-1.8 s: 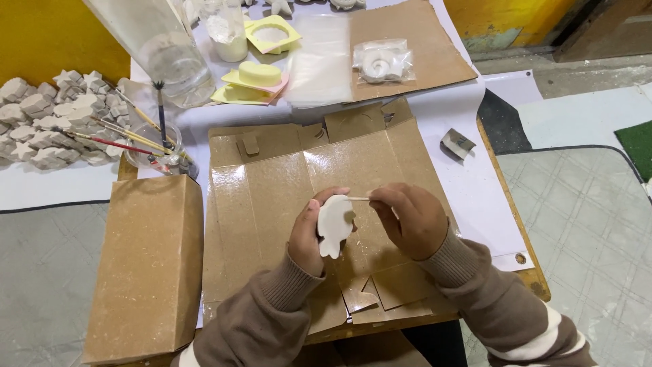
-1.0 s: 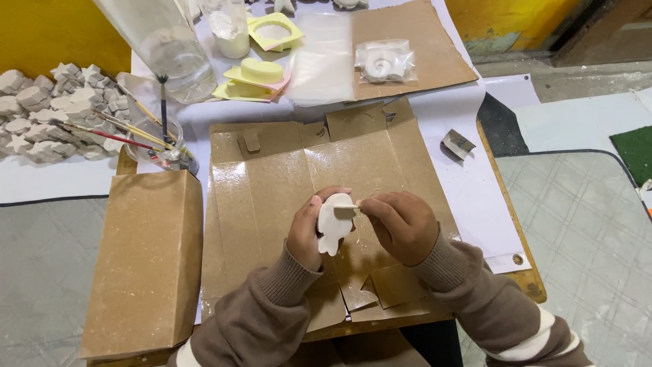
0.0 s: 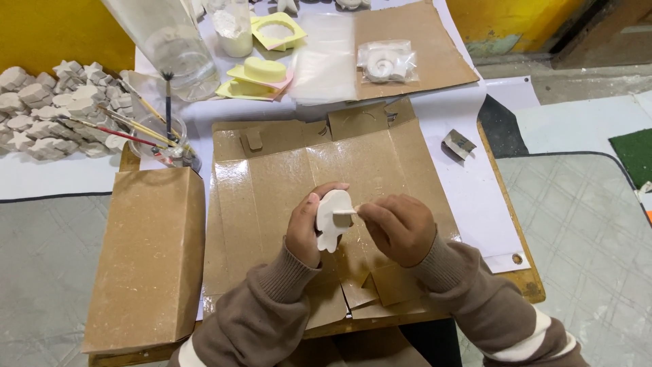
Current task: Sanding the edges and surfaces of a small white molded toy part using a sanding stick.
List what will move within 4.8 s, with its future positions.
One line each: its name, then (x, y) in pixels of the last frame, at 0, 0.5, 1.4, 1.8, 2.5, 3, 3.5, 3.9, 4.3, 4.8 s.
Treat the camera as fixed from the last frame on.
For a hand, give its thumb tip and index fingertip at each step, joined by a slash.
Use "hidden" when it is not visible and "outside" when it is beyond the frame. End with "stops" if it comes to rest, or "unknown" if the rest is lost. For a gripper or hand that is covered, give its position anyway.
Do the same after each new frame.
white fish-shaped molded piece: (332, 218) (331, 216) (332, 216) (335, 218) (332, 210) (335, 208) (354, 210) (337, 200) (322, 213) (319, 215)
wooden sanding stick: (348, 212) (349, 207) (351, 199) (354, 199) (372, 187) (387, 201) (387, 217) (371, 214) (348, 201) (340, 212)
left hand: (309, 197)/(339, 186) (308, 197)/(336, 184) (310, 194)/(338, 183) (317, 194)/(344, 187) (312, 188)/(345, 174) (320, 183)/(334, 206) (314, 190)/(344, 180) (302, 201)/(319, 183) (299, 185)/(325, 188) (301, 185)/(324, 190)
right hand: (363, 211)/(359, 211) (362, 211)/(358, 207) (361, 203)/(358, 200) (363, 198)/(361, 196) (382, 190)/(378, 185) (372, 205)/(371, 186) (349, 227)/(362, 183) (346, 233)/(353, 184) (359, 212)/(354, 204) (355, 211)/(350, 212)

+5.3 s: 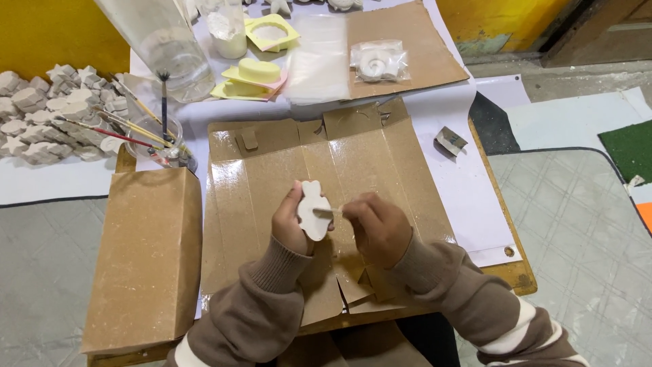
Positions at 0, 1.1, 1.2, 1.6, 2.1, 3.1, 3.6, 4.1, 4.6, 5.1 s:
white fish-shaped molded piece: (313, 212) (307, 206) (305, 202) (302, 202) (300, 201) (319, 215) (324, 223) stops
wooden sanding stick: (332, 211) (329, 209) (324, 217) (322, 222) (322, 221) (333, 215) (336, 212) (341, 200) stops
left hand: (294, 181)/(318, 191) (286, 184)/(299, 184) (281, 183)/(298, 181) (275, 186)/(291, 185) (273, 186)/(290, 185) (303, 184)/(324, 198) (312, 188)/(335, 201) (320, 194)/(342, 206) stops
right hand: (348, 210)/(343, 213) (341, 215)/(340, 213) (339, 222)/(336, 222) (335, 227)/(332, 223) (335, 227)/(333, 223) (349, 217)/(346, 216) (353, 218)/(349, 215) (358, 208)/(355, 204) stops

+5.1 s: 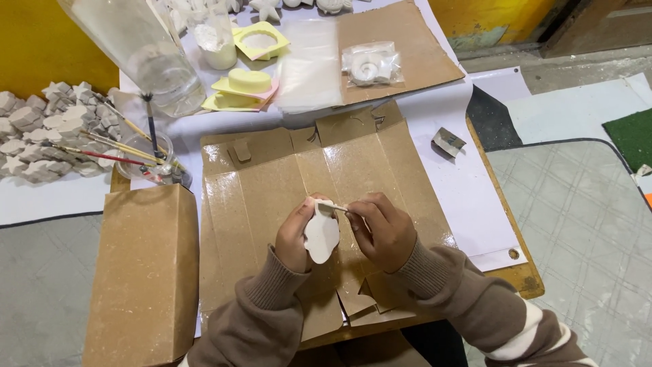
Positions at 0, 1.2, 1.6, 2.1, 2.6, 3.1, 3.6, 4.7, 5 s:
wooden sanding stick: (335, 207) (332, 207) (331, 210) (330, 213) (319, 241) (328, 224) (314, 248) (323, 234) (325, 230)
left hand: (310, 198)/(333, 211) (318, 204)/(339, 216) (314, 201)/(336, 215) (308, 202)/(331, 213) (303, 199)/(327, 210) (305, 200)/(328, 212) (296, 198)/(319, 210) (302, 200)/(326, 211) (302, 201)/(326, 210)
right hand: (352, 212)/(350, 211) (351, 205)/(345, 205) (350, 206)/(343, 206) (349, 212)/(340, 212) (343, 238)/(329, 238) (350, 225)/(340, 224) (340, 244)/(327, 245) (346, 234)/(334, 232) (349, 229)/(336, 229)

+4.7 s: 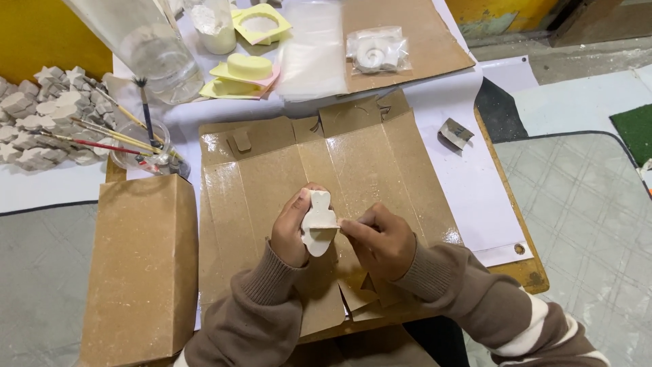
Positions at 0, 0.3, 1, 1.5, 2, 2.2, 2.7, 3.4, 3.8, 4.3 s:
white fish-shaped molded piece: (318, 223) (318, 225) (322, 228) (316, 220) (316, 220) (317, 220) (311, 216) (314, 221) (321, 226) (309, 212)
wooden sanding stick: (326, 226) (329, 222) (334, 216) (321, 235) (320, 242) (324, 229) (320, 242) (333, 218) (340, 207) (318, 234)
left hand: (305, 191)/(329, 202) (306, 192)/(330, 202) (309, 194)/(332, 204) (303, 191)/(326, 199) (300, 190)/(322, 198) (301, 191)/(323, 198) (292, 186)/(318, 194) (303, 189)/(326, 200) (312, 192)/(333, 203) (289, 184)/(313, 189)
right hand: (350, 227)/(338, 225) (353, 222)/(340, 221) (348, 253)/(348, 217) (351, 229)/(337, 228) (347, 239)/(334, 234) (347, 229)/(337, 231) (345, 238)/(331, 240) (353, 221)/(345, 220) (357, 212)/(350, 210) (340, 240)/(334, 238)

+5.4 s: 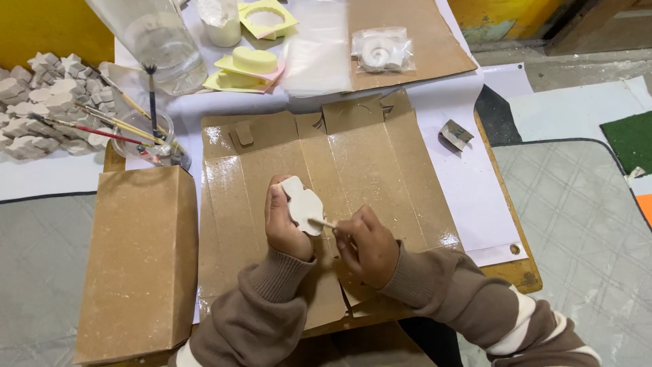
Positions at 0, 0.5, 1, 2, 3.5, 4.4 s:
white fish-shaped molded piece: (304, 206) (302, 207) (299, 203) (299, 197) (339, 210) (330, 207)
wooden sanding stick: (324, 223) (327, 219) (324, 221) (322, 216) (369, 186) (371, 180)
left hand: (273, 189)/(296, 184) (269, 190)/(292, 186) (267, 190)/(289, 185) (265, 188)/(287, 183) (297, 181)/(342, 173) (307, 188)/(337, 184)
right hand: (341, 233)/(336, 228) (339, 229)/(339, 224) (339, 230)/(337, 229) (334, 226)/(334, 223) (350, 195)/(346, 187) (385, 177)/(374, 166)

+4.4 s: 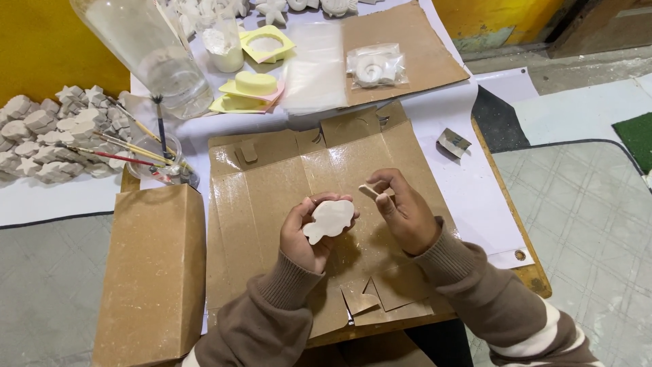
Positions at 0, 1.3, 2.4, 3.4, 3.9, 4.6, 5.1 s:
white fish-shaped molded piece: (330, 219) (318, 216) (316, 214) stops
wooden sanding stick: (369, 192) (332, 214) (330, 221) (321, 230) (326, 223) (314, 240) (320, 225)
left hand: (306, 201)/(336, 197) (303, 203)/(323, 196) (299, 207)/(315, 196) stops
right hand: (381, 188)/(371, 178) (349, 217)/(347, 221) (346, 228)/(346, 227) (340, 240)/(338, 237) (338, 232)/(342, 228) (330, 246)/(327, 242) (334, 236)/(336, 232)

